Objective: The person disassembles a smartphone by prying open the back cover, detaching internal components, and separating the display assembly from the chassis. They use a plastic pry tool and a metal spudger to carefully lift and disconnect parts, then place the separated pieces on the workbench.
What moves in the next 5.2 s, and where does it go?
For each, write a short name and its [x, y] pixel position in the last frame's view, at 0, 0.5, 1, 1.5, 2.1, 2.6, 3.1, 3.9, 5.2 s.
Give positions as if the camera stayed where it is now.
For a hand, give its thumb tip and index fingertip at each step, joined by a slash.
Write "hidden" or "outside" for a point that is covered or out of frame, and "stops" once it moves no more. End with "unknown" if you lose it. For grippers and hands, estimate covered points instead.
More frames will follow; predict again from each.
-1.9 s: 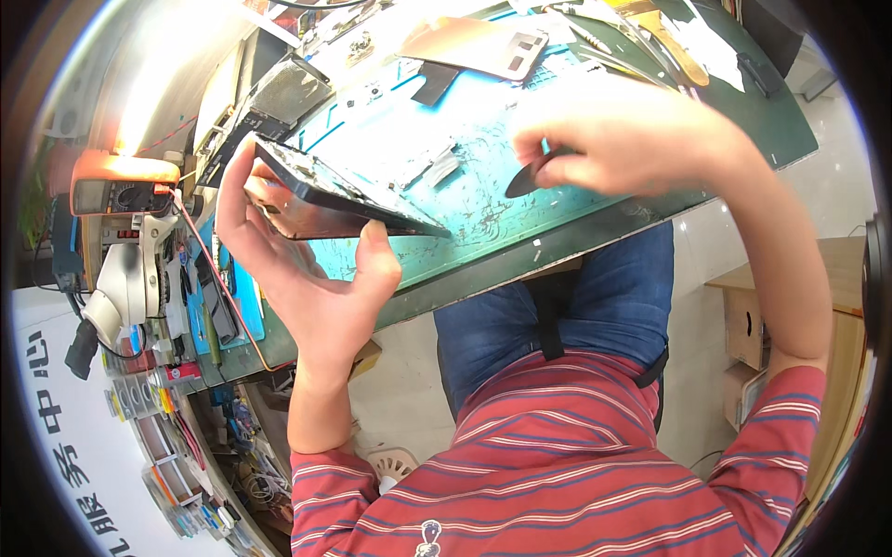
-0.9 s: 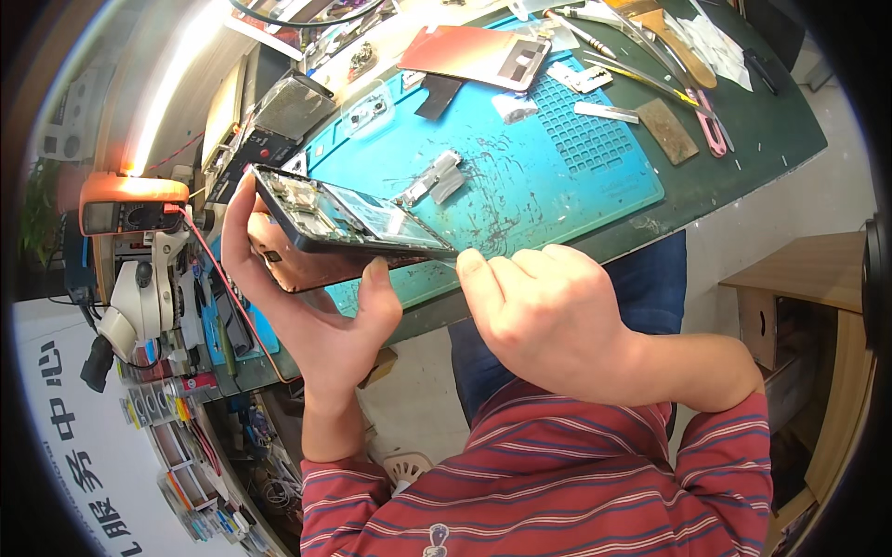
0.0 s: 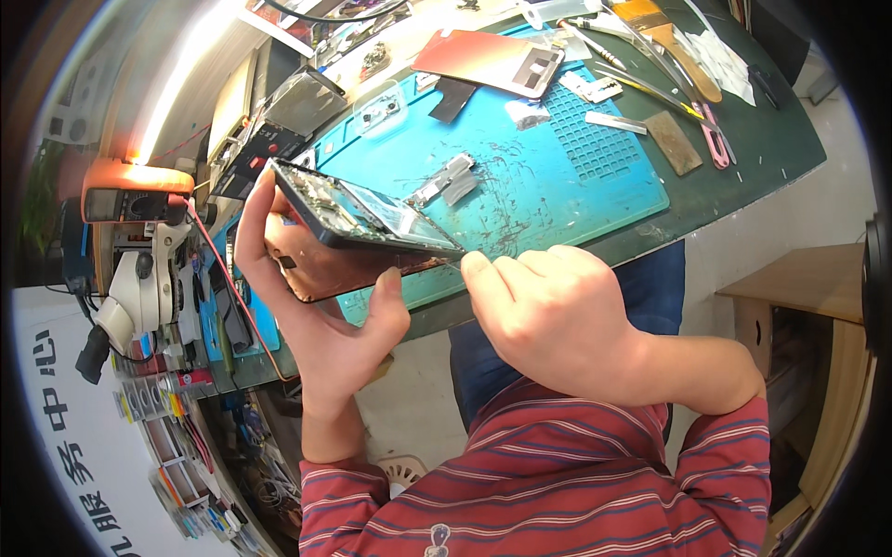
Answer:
black smartphone chassis: [362, 214] [367, 205] [379, 198] [400, 172] [395, 170] [409, 164] [401, 169] [375, 156] [373, 150]
copper-backed display panel: [341, 267] [348, 252] [354, 234] [361, 225] [352, 210] [352, 219] [349, 225] [349, 153] [349, 144]
flat pry blade with blue-black handle: [454, 266] [512, 187] [584, 216] stops
left hand: [387, 276]/[255, 179] [389, 271]/[272, 164] [389, 263]/[301, 139] [394, 257]/[312, 127] [379, 259]/[288, 121] [383, 264]/[294, 147] [386, 263]/[273, 140] [404, 240]/[350, 164] [425, 247]/[369, 156]
right hand: [498, 299]/[495, 274] [527, 201]/[531, 163] [487, 228]/[426, 107] [442, 257]/[367, 134] [442, 250]/[366, 137] [450, 245]/[373, 130] [445, 252]/[367, 129] [353, 183]/[355, 113] [355, 169]/[361, 131]

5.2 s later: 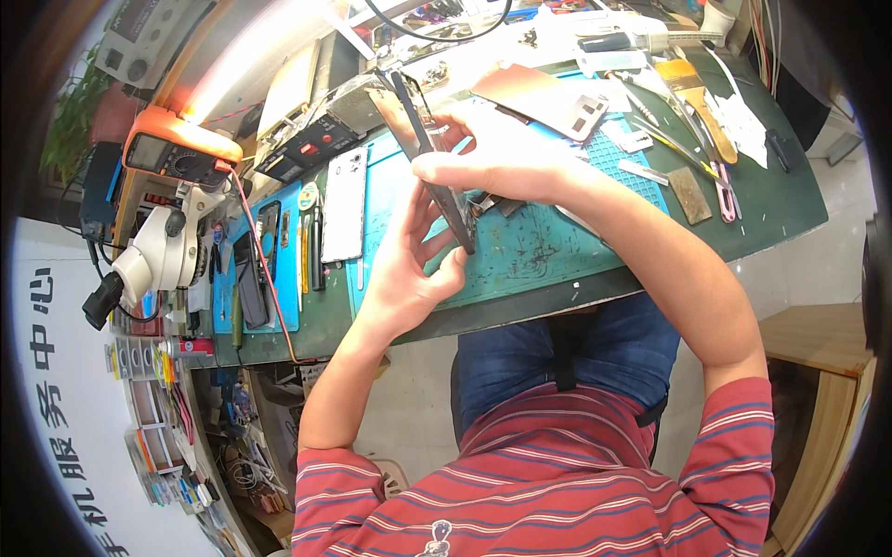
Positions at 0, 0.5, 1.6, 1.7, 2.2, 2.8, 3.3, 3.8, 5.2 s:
black smartphone chassis: [432, 160] [440, 152] [461, 147] [450, 151] [437, 161] [433, 161] [436, 160] [434, 160] [467, 141]
copper-backed display panel: [411, 150] [419, 143] [437, 143] [425, 148] [417, 157] [413, 153] [415, 152] [412, 152] [458, 149]
left hand: [464, 255]/[424, 164] [464, 249]/[422, 157] [470, 252]/[434, 166] [463, 247]/[434, 164] [469, 256]/[437, 167] [464, 257]/[438, 169] [464, 254]/[443, 170] [463, 250]/[445, 174] [481, 209]/[472, 150]
right hand: [418, 174]/[420, 140] [421, 160]/[425, 134] [437, 146]/[445, 129] [430, 163]/[444, 128] [423, 184]/[433, 123] [420, 185]/[436, 117] [421, 183]/[432, 121] [418, 187]/[430, 122] [453, 138]/[448, 137]

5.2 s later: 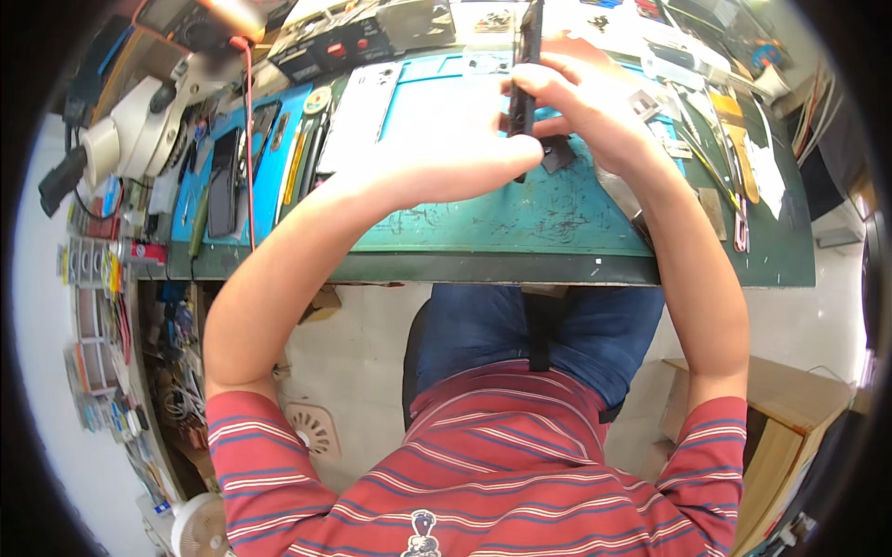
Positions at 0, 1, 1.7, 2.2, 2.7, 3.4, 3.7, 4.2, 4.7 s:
black smartphone chassis: [527, 86] [540, 71] [506, 87] [458, 101] [428, 142] [436, 163] stops
copper-backed display panel: [514, 91] [529, 82] [480, 97] [439, 113] [389, 147] [398, 185] [399, 188] [408, 189] [400, 185]
thin metal spudger with yellow band: [701, 170] [701, 170] [701, 170] [701, 170] [698, 154] [611, 280] [605, 274] [601, 276] [605, 258]
left hand: [524, 157]/[523, 98] [542, 148]/[526, 146] [538, 130]/[438, 35] [457, 114]/[369, 55] [422, 138]/[331, 100] [442, 176]/[313, 132] [447, 178]/[315, 129] [453, 181]/[325, 128] [450, 175]/[316, 125]
right hand: [520, 77]/[503, 78] [525, 69]/[517, 69] [501, 92]/[494, 57] [468, 106]/[453, 103] [712, 182]/[706, 158] [574, 272]/[582, 247] [568, 262]/[575, 238] [566, 236]/[577, 225] [567, 232]/[571, 214]

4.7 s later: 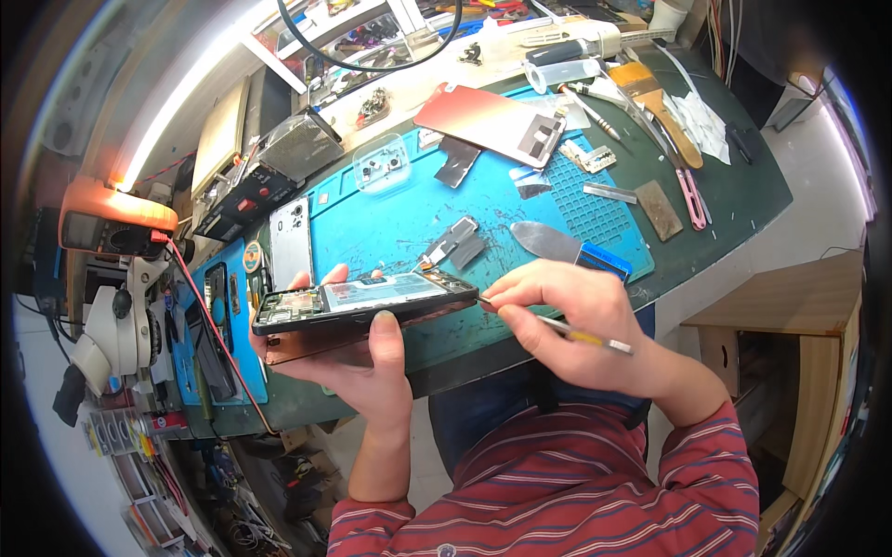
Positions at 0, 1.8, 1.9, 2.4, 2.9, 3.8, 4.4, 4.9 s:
black smartphone chassis: [365, 301] [356, 292] [353, 291] [354, 289] [355, 288] [351, 263] [351, 249] [395, 183]
copper-backed display panel: [344, 338] [341, 320] [337, 318] [339, 317] [338, 316] [357, 290] [352, 277] [370, 222]
thin metal spudger with yellow band: [555, 326] [527, 314] [527, 310] [522, 289] [512, 318] [618, 293] [621, 180] [621, 180]
left hand: [381, 312]/[253, 309] [358, 311]/[256, 298] [350, 309]/[258, 295] [353, 307]/[259, 289] [353, 306]/[259, 284] [345, 287]/[259, 251] [331, 263]/[269, 231] [393, 208]/[298, 166]
right hand: [509, 318]/[505, 301] [482, 306]/[481, 293] [480, 304]/[479, 291] [477, 291]/[470, 286] [469, 305]/[472, 292] [566, 260]/[562, 240] [579, 237]/[571, 212] [467, 221]/[445, 193]

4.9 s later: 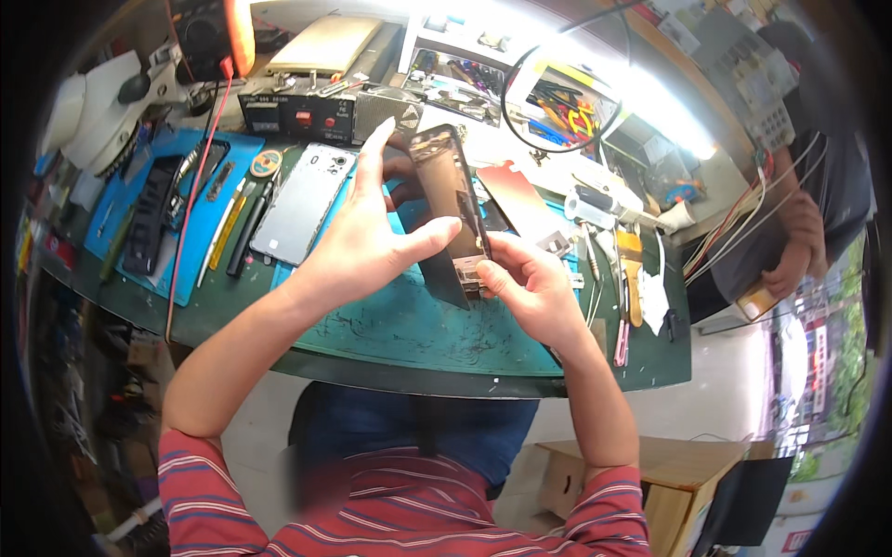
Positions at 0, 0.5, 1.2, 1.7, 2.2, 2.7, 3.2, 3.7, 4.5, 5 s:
black smartphone chassis: [453, 209] [451, 209] [443, 211] [446, 213] [450, 214] [449, 213] [453, 216] [450, 220] [447, 217] [412, 239]
copper-backed display panel: [418, 223] [418, 228] [408, 232] [395, 233] [387, 238] [381, 237] [378, 233] [377, 234] [324, 241] [315, 250]
left hand: [456, 228]/[388, 132] [446, 226]/[385, 142] [426, 230]/[381, 141] [406, 225]/[391, 161] [389, 219]/[401, 180] [382, 214]/[391, 183] [384, 216]/[386, 186] [398, 233]/[395, 195] [335, 237]/[335, 201] [303, 245]/[305, 208]
right hand: [479, 271]/[470, 240] [484, 268]/[472, 242] [483, 271]/[472, 244] [481, 272]/[473, 246] [476, 282]/[475, 253] [471, 285]/[473, 251] [465, 281]/[475, 249] [461, 273]/[479, 224] [466, 273]/[476, 235] [443, 269]/[436, 240]

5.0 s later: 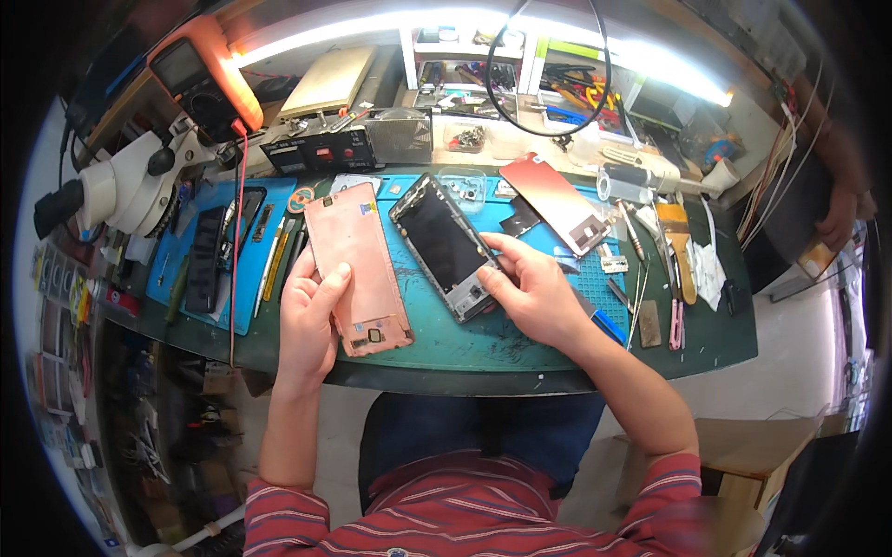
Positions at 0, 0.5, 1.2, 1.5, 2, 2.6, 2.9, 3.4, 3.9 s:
black smartphone chassis: [447, 246] [439, 242] [390, 206] stops
copper-backed display panel: [357, 269] [378, 270] [371, 272] [371, 269] [374, 268] [424, 273] [422, 280] [425, 287] [420, 291]
left hand: [343, 266]/[343, 232] [347, 272]/[359, 237] [310, 253]/[360, 235] [313, 249]/[359, 233] [333, 260]/[361, 233] [409, 302]/[403, 292] [390, 301]/[399, 299] [402, 309]/[400, 313] [385, 311]/[389, 318]
right hand: [481, 271]/[473, 244] [464, 264]/[470, 238] [411, 543]/outside [402, 541]/outside [486, 304]/[476, 278] [456, 289]/[450, 271] [454, 290]/[449, 275] [455, 290]/[454, 284] [450, 299]/[450, 290]

